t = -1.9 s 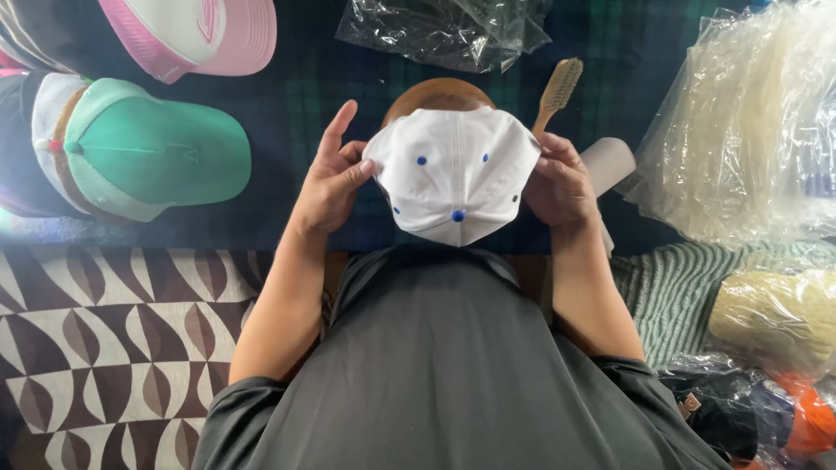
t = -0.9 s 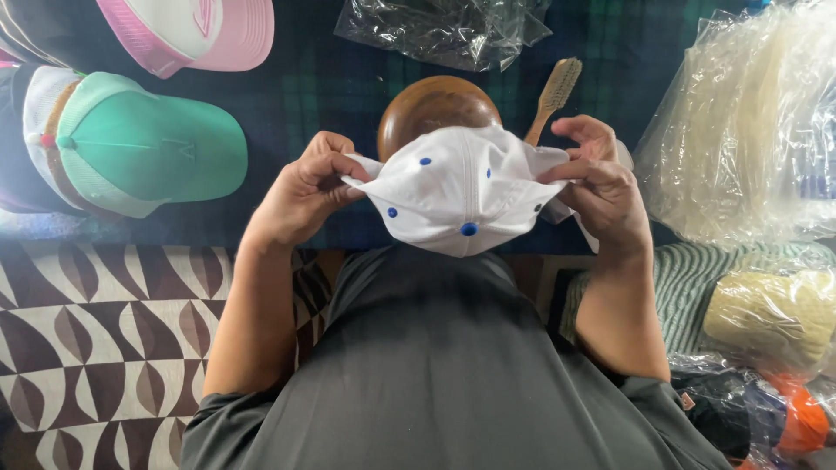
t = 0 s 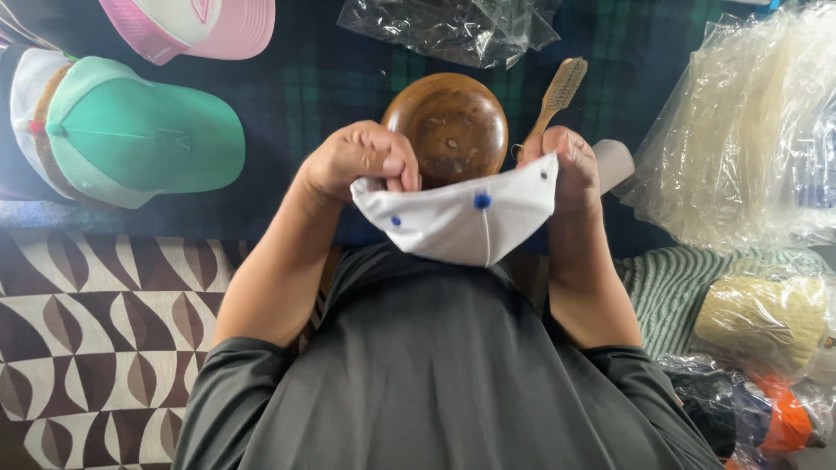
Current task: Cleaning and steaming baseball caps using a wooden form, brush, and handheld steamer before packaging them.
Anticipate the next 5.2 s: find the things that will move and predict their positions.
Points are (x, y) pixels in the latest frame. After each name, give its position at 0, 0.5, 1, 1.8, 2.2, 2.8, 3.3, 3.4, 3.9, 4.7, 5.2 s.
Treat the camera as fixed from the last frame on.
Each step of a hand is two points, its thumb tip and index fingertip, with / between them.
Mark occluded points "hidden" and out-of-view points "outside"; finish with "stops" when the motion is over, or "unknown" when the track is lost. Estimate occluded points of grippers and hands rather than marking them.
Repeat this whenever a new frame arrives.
white cap with blue brim: (464, 219) (468, 163) (461, 154) (566, 70) (448, 118) (462, 146) (466, 122) (466, 121) (459, 127) (464, 125) (467, 117)
left hand: (403, 166)/(417, 179) (381, 111)/(390, 72) (384, 131)/(416, 122) (451, 262)/(440, 112) (387, 145)/(393, 117) (438, 56)/(442, 36) (399, 56)/(393, 42) (343, 70)/(357, 71) (341, 106)/(366, 97) (376, 58)/(397, 59) (420, 79)/(400, 49)
right hand: (564, 142)/(555, 163) (612, 123)/(516, 78) (517, 192)/(496, 121) (454, 183)/(464, 116) (491, 103)/(516, 56) (485, 70)/(507, 58) (504, 55)/(531, 43) (515, 60)/(542, 57) (531, 90)/(537, 87) (499, 59)/(516, 68) (523, 46)/(516, 38)

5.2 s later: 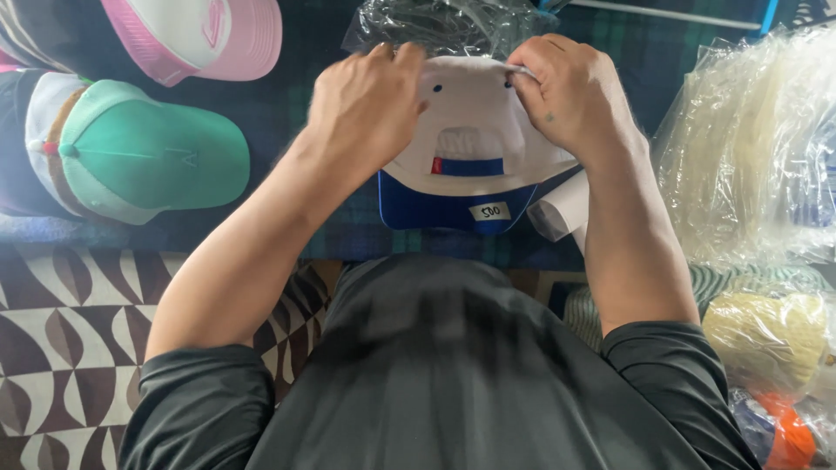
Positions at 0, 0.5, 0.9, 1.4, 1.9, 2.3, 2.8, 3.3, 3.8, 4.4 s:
white cap with blue brim: (468, 141) (465, 137) (473, 126) (554, 142) (475, 181) (474, 208) (466, 223) (456, 235) (468, 232) (472, 233)
left hand: (422, 104)/(403, 76) (379, 109)/(362, 109) (377, 123)/(383, 104) (414, 161)/(398, 134) (381, 121)/(407, 106) (402, 138)/(420, 127) (355, 137)/(393, 141) (379, 164)/(396, 162) (404, 151)/(433, 136) (366, 183)/(425, 159)
right hand: (521, 75)/(515, 67) (538, 101)/(542, 92) (414, 224)/(450, 141) (571, 211)/(583, 204) (551, 182)/(514, 148) (557, 181)/(515, 149) (559, 192)/(509, 161) (557, 187)/(498, 161) (589, 136)/(526, 111) (588, 141)/(516, 121)

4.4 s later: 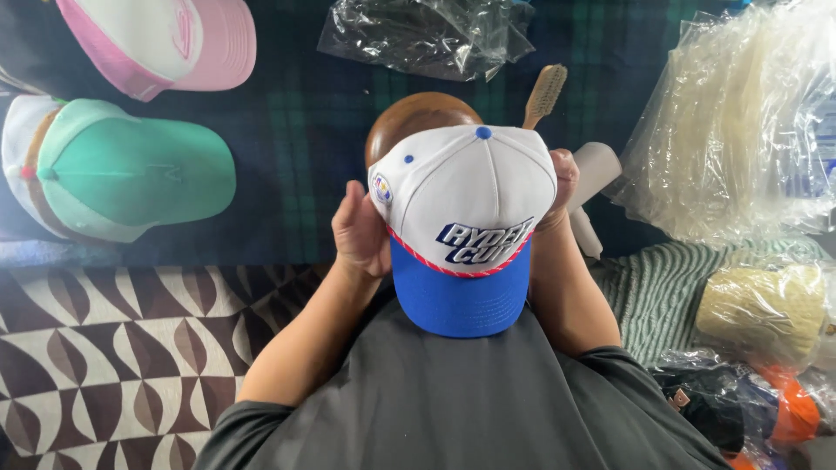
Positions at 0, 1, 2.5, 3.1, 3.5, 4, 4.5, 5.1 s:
white cap with blue brim: (464, 227) (451, 166) (617, 99) outside outside outside (678, 36) outside
left hand: (354, 183)/(413, 155) (365, 130)/(408, 119) (536, 148)/(547, 123) outside outside outside (617, 70)/(608, 73) outside
right hand: (575, 127)/(500, 111) (545, 165)/(465, 149) (678, 127)/(674, 120) outside outside outside (709, 98)/(730, 81) outside

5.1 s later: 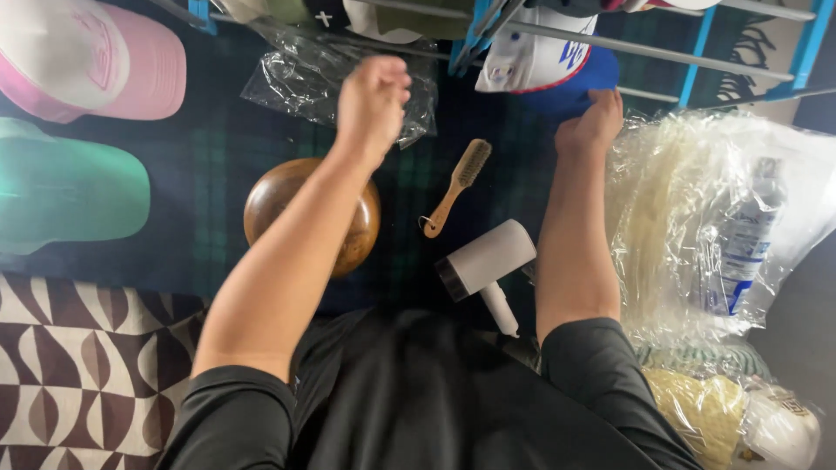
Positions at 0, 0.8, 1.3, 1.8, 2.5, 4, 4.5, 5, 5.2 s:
white cap with blue brim: (549, 59) outside outside outside (430, 2) (440, 12) stops
left hand: (388, 81)/(404, 66) (405, 25)/(398, 4) (395, 23)/(407, 30) (400, 9)/(402, 1) (373, 24)/(379, 28) (501, 145)/(510, 115) (643, 48)/(677, 4) (633, 21)/(662, 10) (649, 18)/(677, 2)
right hand: (590, 93)/(601, 95) outside/(513, 9) outside/(489, 6) (481, 5)/(476, 13) (493, 38)/(498, 29) unknown

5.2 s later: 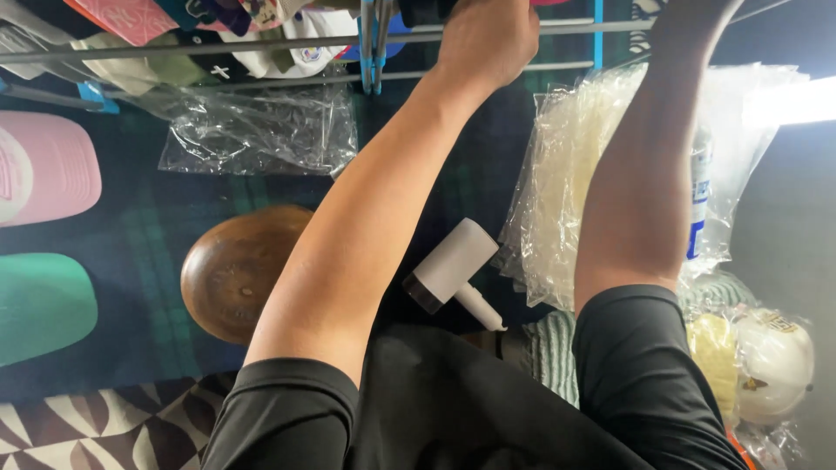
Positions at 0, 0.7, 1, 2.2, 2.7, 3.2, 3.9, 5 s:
clear plastic bag: (261, 128) (261, 128) (261, 128) (261, 128) (247, 145) (239, 157) (270, 276) (296, 241)
white cap: hidden hidden outside hidden (453, 45) (453, 45) hidden hidden
left hand: (524, 10)/outside (513, 25)/outside (512, 35)/outside (158, 343)/(156, 320) (123, 279)/(107, 244) (113, 284)/(97, 253) outside/(65, 310) (78, 441)/(137, 345)

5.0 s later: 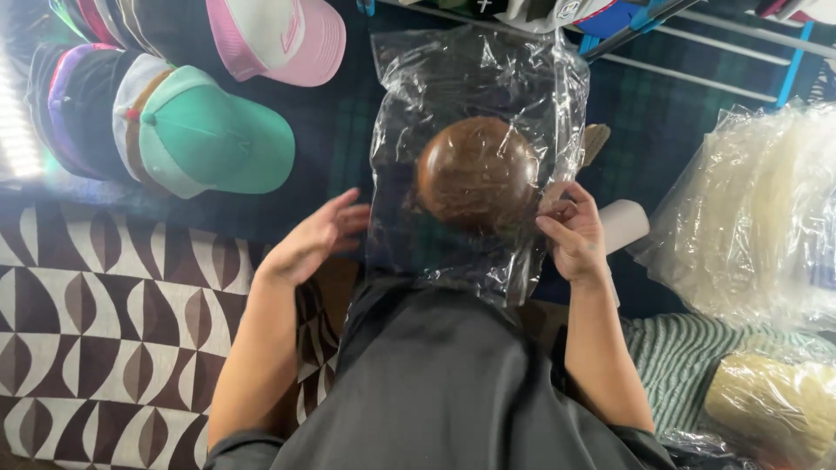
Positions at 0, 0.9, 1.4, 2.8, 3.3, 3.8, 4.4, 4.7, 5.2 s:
clear plastic bag: (473, 163) (480, 149) (481, 157) (496, 141) (486, 150) (486, 222) (476, 171) (467, 186) (500, 185)
left hand: (332, 236)/(354, 192) (373, 109)/(377, 97) (411, 63)/(407, 87) (378, 130)/(384, 145) (405, 216)/(377, 166) (367, 266)/(371, 262) (394, 89)/(379, 89) (385, 116)/(373, 128) (501, 80)/(480, 73)
right hand: (539, 220)/(570, 180) (572, 190)/(566, 176) (614, 83)/(612, 88) (623, 48)/(665, 17) (595, 217)/(637, 185) (637, 318)/(655, 297) (578, 174)/(605, 138) (564, 192)/(574, 179) (595, 270)/(618, 251)

